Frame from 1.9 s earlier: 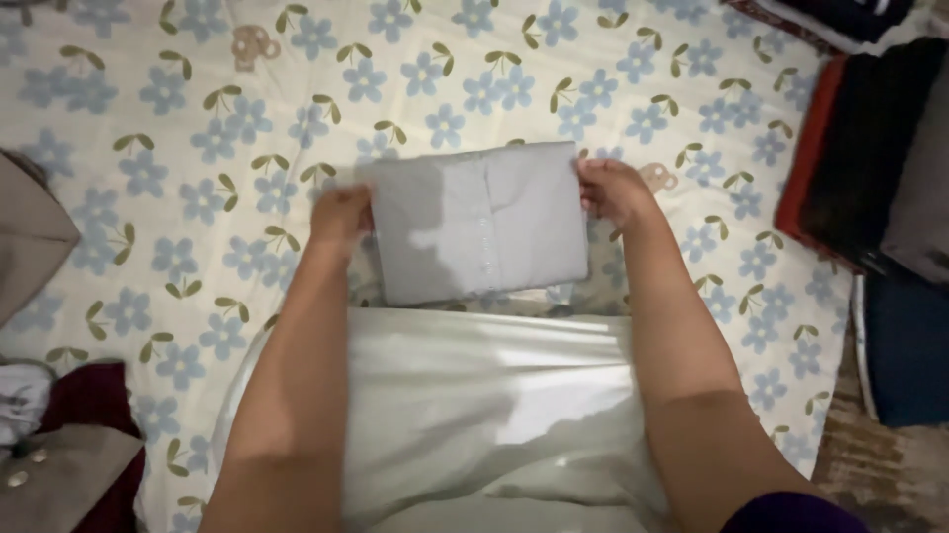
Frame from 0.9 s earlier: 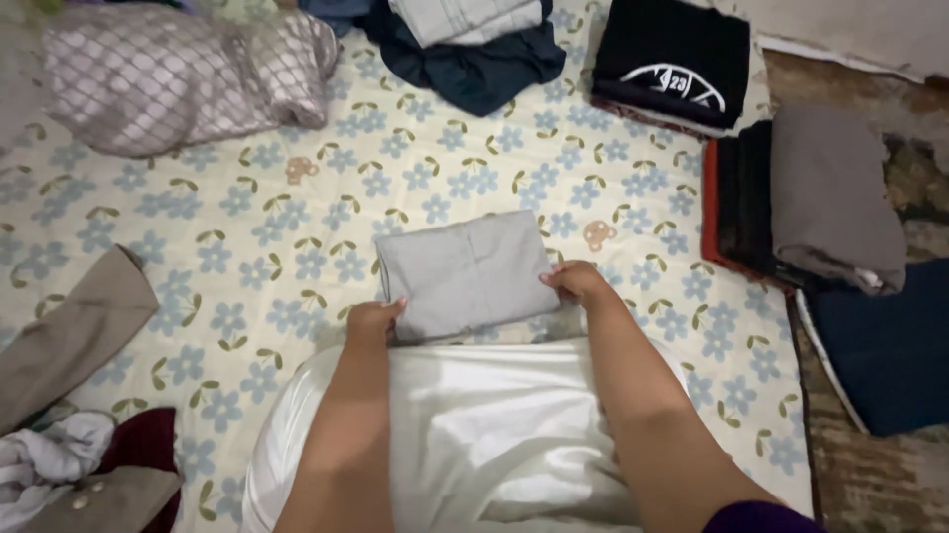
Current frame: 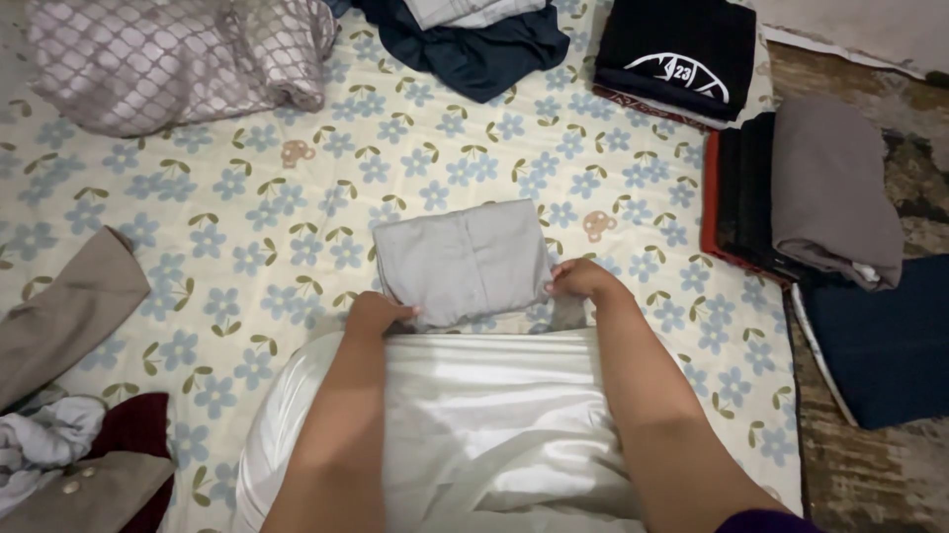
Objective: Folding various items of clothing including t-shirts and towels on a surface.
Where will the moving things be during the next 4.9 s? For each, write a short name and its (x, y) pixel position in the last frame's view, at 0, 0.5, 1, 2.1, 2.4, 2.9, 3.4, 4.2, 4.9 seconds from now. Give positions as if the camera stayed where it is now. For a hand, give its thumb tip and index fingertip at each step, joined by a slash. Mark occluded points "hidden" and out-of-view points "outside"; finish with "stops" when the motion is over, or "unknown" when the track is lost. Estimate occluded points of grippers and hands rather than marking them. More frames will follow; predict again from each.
light grey folded shirt: (463, 264) (466, 271) (461, 268) (464, 276) (462, 257) (457, 247) (458, 264) (459, 262) (558, 130)
left hand: (417, 319)/(395, 322) (405, 299)/(387, 303) (375, 262)/(376, 264) (373, 234)/(376, 242) (384, 244)/(371, 241) (397, 275)/(382, 292) (401, 323)/(383, 323) (373, 302)/(367, 298) (355, 264)/(352, 268)
right hand: (546, 290)/(553, 282) (543, 264)/(543, 270) (540, 237)/(540, 240) (537, 214)/(536, 216) (534, 207)/(537, 205) (537, 257)/(546, 268) (546, 293)/(545, 287) (523, 249)/(527, 258) (571, 157)/(577, 145)

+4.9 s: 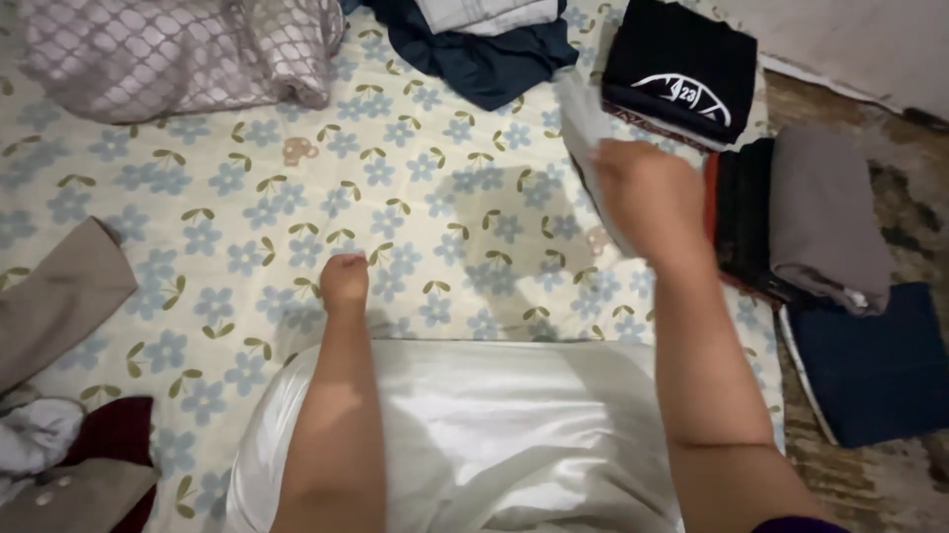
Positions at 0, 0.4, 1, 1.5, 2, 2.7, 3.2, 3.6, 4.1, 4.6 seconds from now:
light grey folded shirt: (584, 133) (487, 259) (469, 266) (468, 264) (474, 260) (479, 268) (479, 257) (493, 249) (643, 151) (719, 63)
left hand: (361, 255)/(357, 260) (366, 255)/(365, 255) (401, 255)/(389, 247) (389, 244)/(381, 249) (397, 250)/(375, 253) (413, 245)/(396, 246) (426, 270)/(408, 291) (374, 262)/(391, 281) (523, 277)/(515, 269) (519, 308)/(507, 295)
right hand: (595, 159)/(600, 149) (420, 322)/(416, 312) (521, 249)/(526, 226) (528, 241)/(547, 233) (519, 282)/(534, 282) (534, 232)/(524, 236) (508, 276)/(499, 279) (512, 257)/(504, 252) (658, 157)/(649, 161) (706, 76)/(704, 70)

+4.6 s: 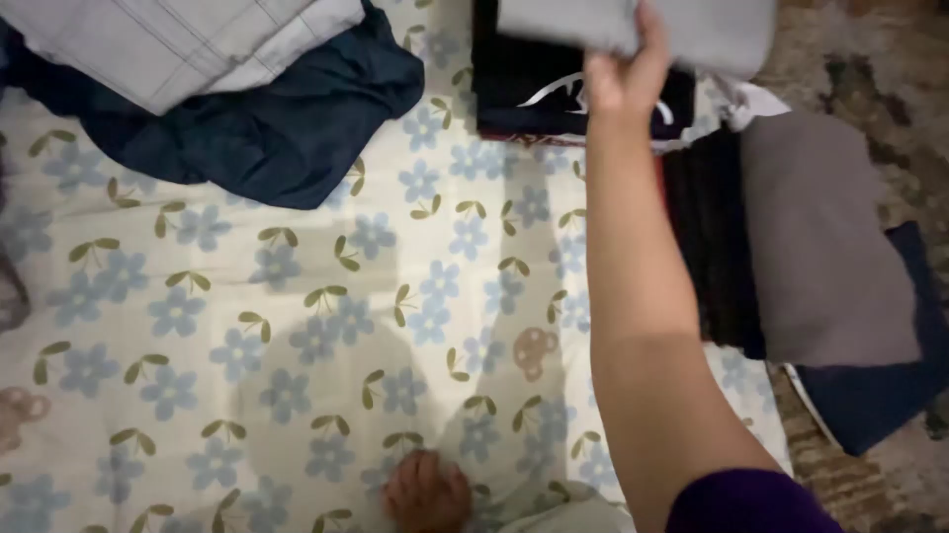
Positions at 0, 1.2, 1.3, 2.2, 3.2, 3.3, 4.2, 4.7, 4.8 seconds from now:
light grey folded shirt: (630, 21) (597, 42) (597, 44) (599, 58) (427, 331) (432, 363) (421, 392) (425, 411) (428, 405)
left hand: (450, 464)/(430, 454) (460, 457)/(436, 443) (460, 456)/(436, 441) (456, 459)/(435, 446) (350, 480)/(317, 475) (345, 453)/(329, 459) (344, 476)/(344, 475) (353, 489)/(352, 482) (359, 489)/(353, 483)
right hand: (616, 49)/(611, 33) (707, 68)/(705, 70) (700, 70)/(701, 71) (701, 60)/(708, 67) (435, 376)/(428, 372) (441, 378)/(436, 374) (534, 391)/(539, 391) (531, 423)/(538, 411) (533, 418)/(536, 403)

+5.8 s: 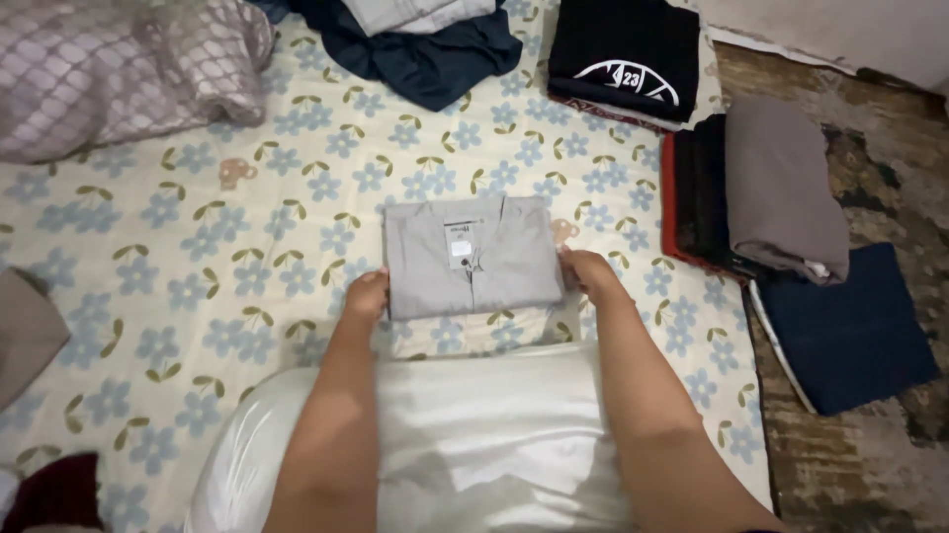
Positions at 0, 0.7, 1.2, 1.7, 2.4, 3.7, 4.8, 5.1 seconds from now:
light grey folded shirt: (473, 258) (473, 239) (476, 243) (470, 233) (468, 245) (478, 242) (471, 246) (469, 229)
left hand: (389, 264)/(396, 280) (391, 238)/(395, 251) (388, 233)/(392, 235) (447, 266)/(447, 236) (401, 293)/(390, 292) (388, 236)/(376, 230) (389, 230)/(400, 235) (431, 230)/(420, 204)
right hand: (558, 250)/(559, 263) (551, 215)/(553, 227) (557, 207)/(559, 216) (485, 253)/(482, 227) (552, 273)/(554, 275) (550, 225)/(564, 217) (548, 218)/(545, 219) (512, 221)/(525, 194)

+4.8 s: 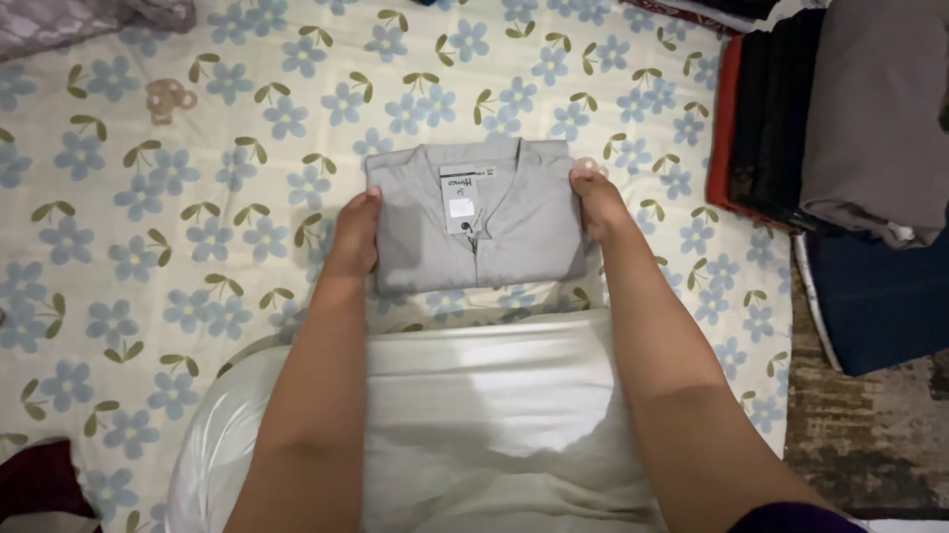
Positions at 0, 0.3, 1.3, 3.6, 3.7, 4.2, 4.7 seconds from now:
light grey folded shirt: (476, 216) (474, 209) (468, 208) outside outside outside outside
left hand: (375, 188)/(389, 194) (425, 200)/(411, 168) (317, 248)/(314, 241) unknown
right hand: (571, 172)/(567, 171) (526, 184)/(546, 147) (509, 238)/(499, 244) outside outside outside outside

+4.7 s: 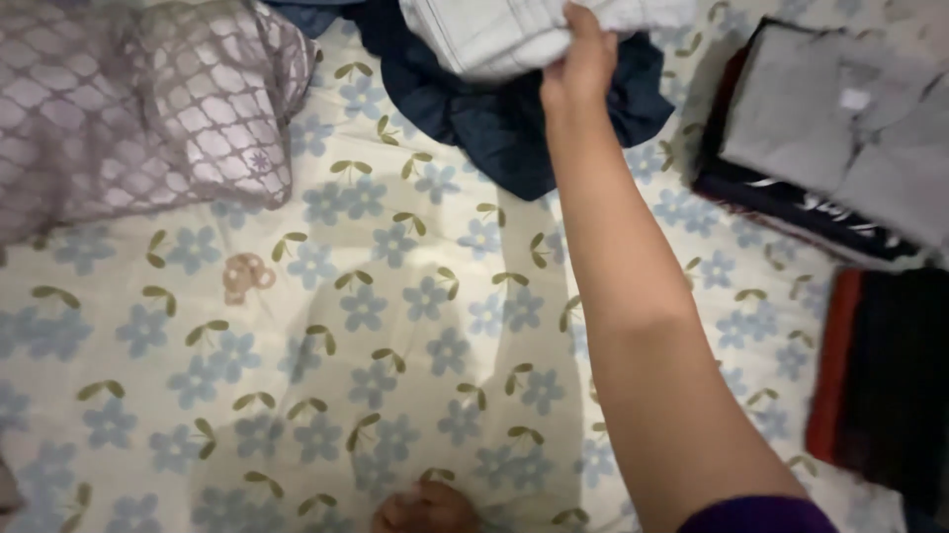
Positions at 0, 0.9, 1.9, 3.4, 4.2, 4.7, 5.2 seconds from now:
white checked garment: (512, 30) outside (507, 466) (531, 458) (453, 458) (412, 428) (415, 422)
left hand: (413, 471)/(405, 489) outside (412, 422)/(375, 397) (274, 398)/(271, 348) (177, 348)/(185, 362) (256, 385)/(277, 367) (299, 370)/(308, 366)
right hand: (573, 3)/outside outside (500, 437)/(548, 395) (732, 404)/(761, 389) (769, 414)/(801, 418) (739, 406)/(728, 430) (740, 398)/(736, 401)

